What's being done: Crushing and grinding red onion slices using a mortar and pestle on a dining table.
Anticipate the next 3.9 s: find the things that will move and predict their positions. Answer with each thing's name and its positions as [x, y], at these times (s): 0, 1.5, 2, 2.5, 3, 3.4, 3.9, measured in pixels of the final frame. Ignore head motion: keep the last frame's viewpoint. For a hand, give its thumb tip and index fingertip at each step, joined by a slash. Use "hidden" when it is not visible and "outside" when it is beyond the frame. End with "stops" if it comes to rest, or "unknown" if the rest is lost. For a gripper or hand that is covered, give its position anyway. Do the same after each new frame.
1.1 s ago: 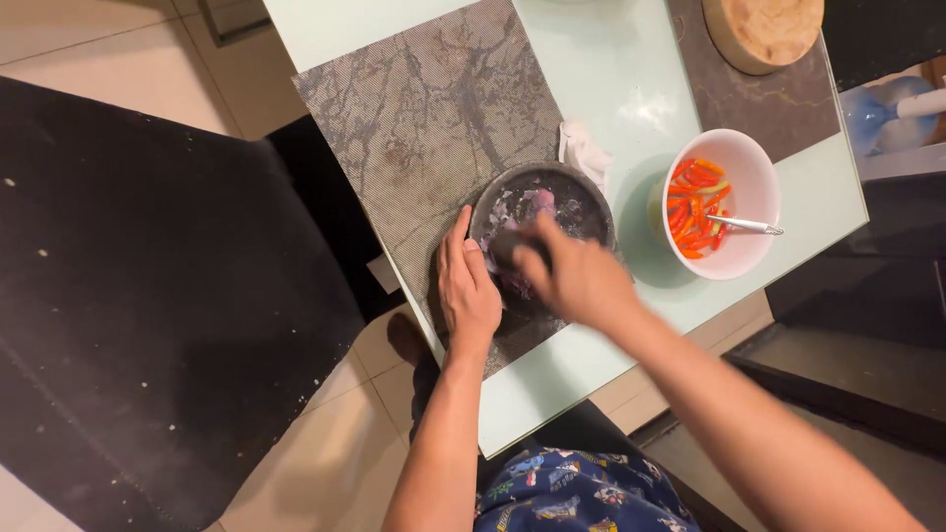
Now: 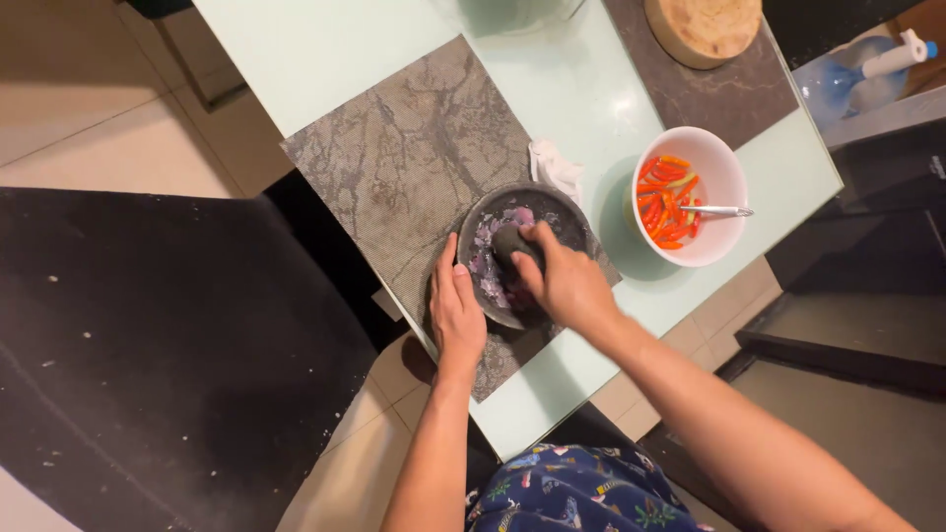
dark stone pestle: [532, 259] [549, 260] [557, 295] [172, 346] hidden hidden hidden
left hand: [458, 268]/[451, 237] [461, 270]/[451, 239] [441, 286]/[415, 254] outside outside outside outside
right hand: [519, 264]/[532, 241] [524, 280]/[533, 250] [535, 297]/[543, 258] outside outside outside outside

